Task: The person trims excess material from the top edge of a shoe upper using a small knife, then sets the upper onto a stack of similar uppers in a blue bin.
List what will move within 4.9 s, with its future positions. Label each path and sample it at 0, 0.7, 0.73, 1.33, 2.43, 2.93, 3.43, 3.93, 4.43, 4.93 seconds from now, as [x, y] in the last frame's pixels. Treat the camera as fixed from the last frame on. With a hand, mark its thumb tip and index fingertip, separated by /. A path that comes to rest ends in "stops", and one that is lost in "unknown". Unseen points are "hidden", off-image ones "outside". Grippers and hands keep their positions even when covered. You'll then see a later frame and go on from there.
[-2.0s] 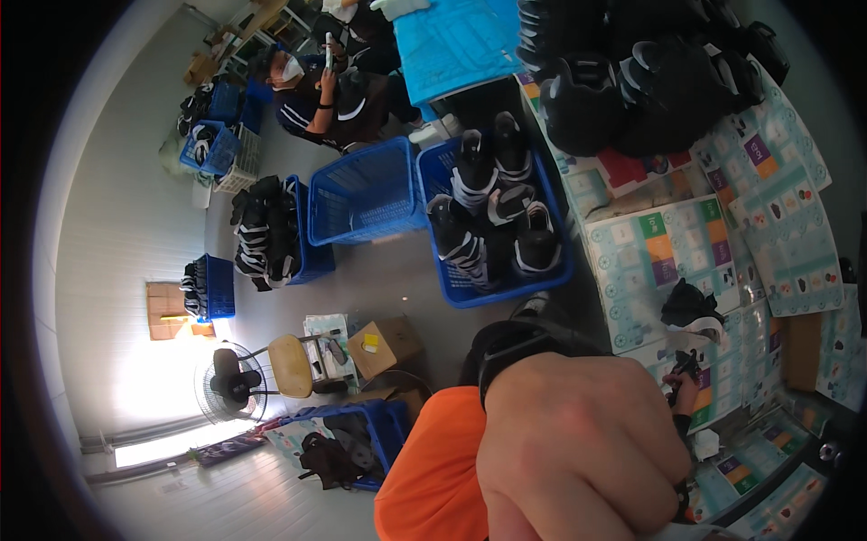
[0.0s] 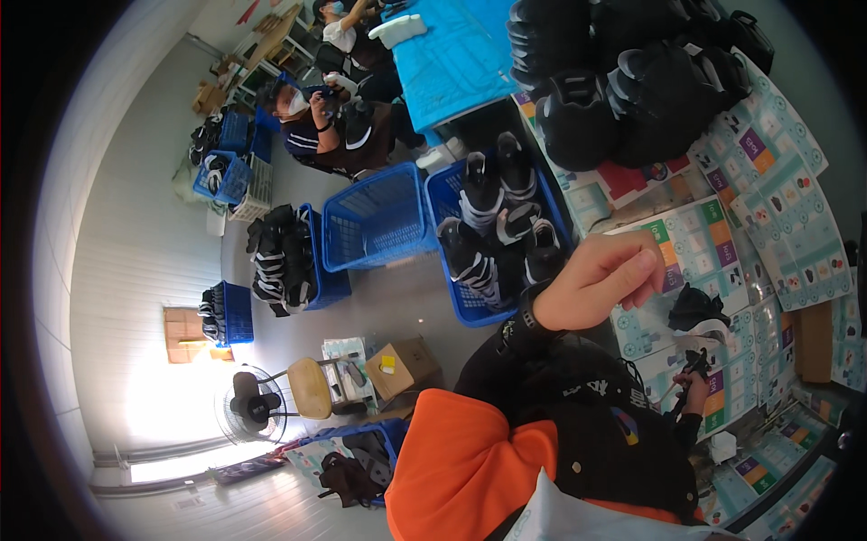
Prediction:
black and white shoe upper: [699, 315] [699, 315] [699, 315] [699, 315] [699, 322] [692, 316] [679, 305] [665, 299] stops
glue spray gun with red knob: [695, 365] [694, 364] [694, 364] [687, 370] [693, 355] [688, 353] [682, 351] [674, 341] stops
left hand: [648, 255]/[649, 292] [676, 267]/[665, 287] [679, 270]/[667, 288] [712, 327]/[730, 295] [714, 330]/[720, 319] [696, 325]/[700, 309] [674, 306]/[675, 289] [652, 295]/[653, 279] stops
right hand: [691, 373]/[687, 370] [689, 373]/[686, 371] [688, 373]/[686, 371] [678, 380]/[678, 376] [684, 364]/[681, 362] [680, 364]/[677, 362] [674, 360]/[667, 362] [666, 353]/[658, 358] stops

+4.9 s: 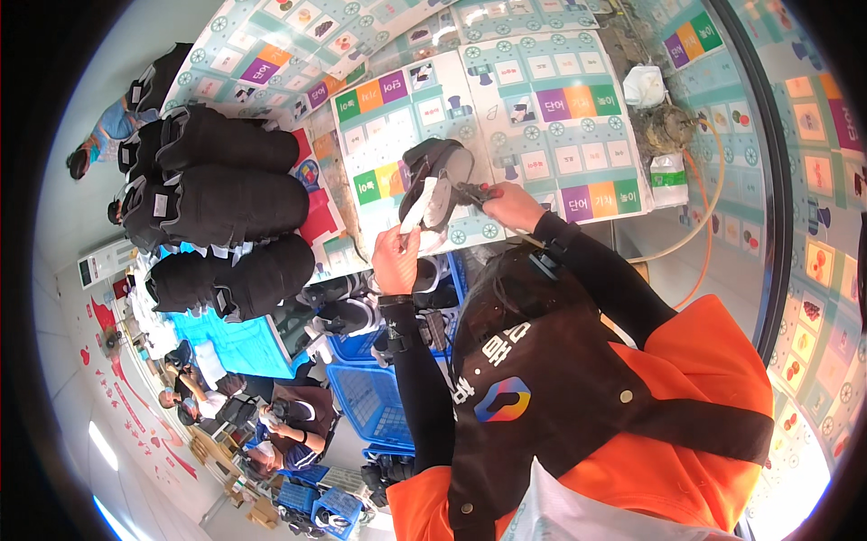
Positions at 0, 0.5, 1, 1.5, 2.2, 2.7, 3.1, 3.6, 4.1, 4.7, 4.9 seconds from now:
black and white shoe upper: [435, 188] [435, 186] [441, 182] [441, 184] [395, 151] [412, 139] [426, 125] [421, 127] [442, 87] [459, 102] [449, 117]
glue spray gun with red knob: [473, 193] [486, 199] [567, 172] [568, 156] [561, 152] [541, 159] [508, 158] [510, 160] [524, 142] [529, 143] [519, 154]
left hand: [417, 231]/[400, 226] [392, 226]/[393, 224] [424, 167]/[425, 153] [410, 176]/[393, 167] [342, 166]/[330, 138] [465, 125]/[458, 118] [481, 121]/[475, 115] [479, 121]/[471, 115] [476, 111]/[477, 97] [490, 126]/[481, 118] [476, 143]/[465, 136]
right hand: [487, 208]/[497, 216] [500, 215]/[500, 216] [573, 192]/[567, 187] [580, 179]/[571, 174] [571, 173]/[562, 170] [557, 180]/[551, 174] [519, 172]/[520, 173] [520, 171]/[522, 173] [534, 164]/[532, 159] [534, 159]/[535, 157] [526, 168]/[530, 169]

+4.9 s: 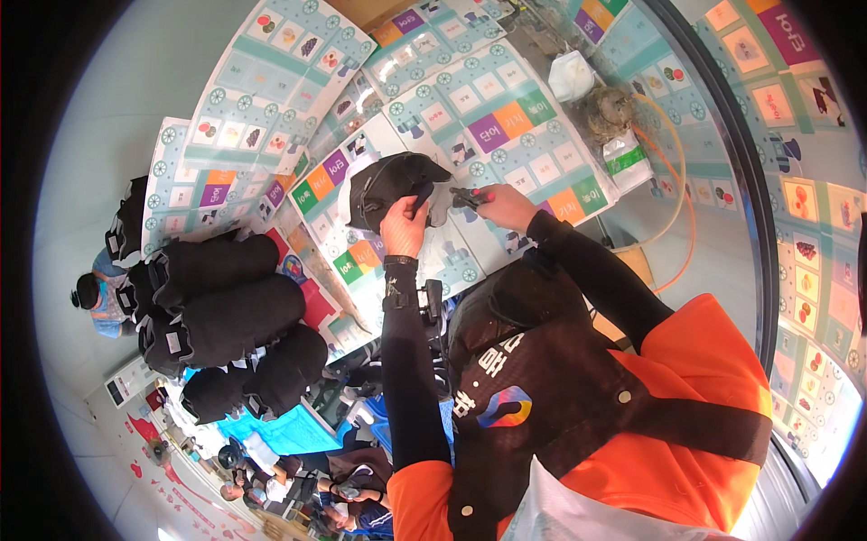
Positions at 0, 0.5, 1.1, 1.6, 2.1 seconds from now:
black and white shoe upper: [393, 188] [390, 205] [387, 203] stops
glue spray gun with red knob: [469, 199] [460, 219] [488, 193] [495, 205] [517, 177]
left hand: [425, 202]/[414, 199] [421, 227]/[413, 222] [451, 210]/[434, 192] [486, 209]/[487, 193] [434, 218]/[405, 219]
right hand: [479, 211]/[484, 208] [478, 230]/[486, 234] [502, 216]/[498, 214] [495, 218]/[497, 217] [524, 192]/[526, 187]

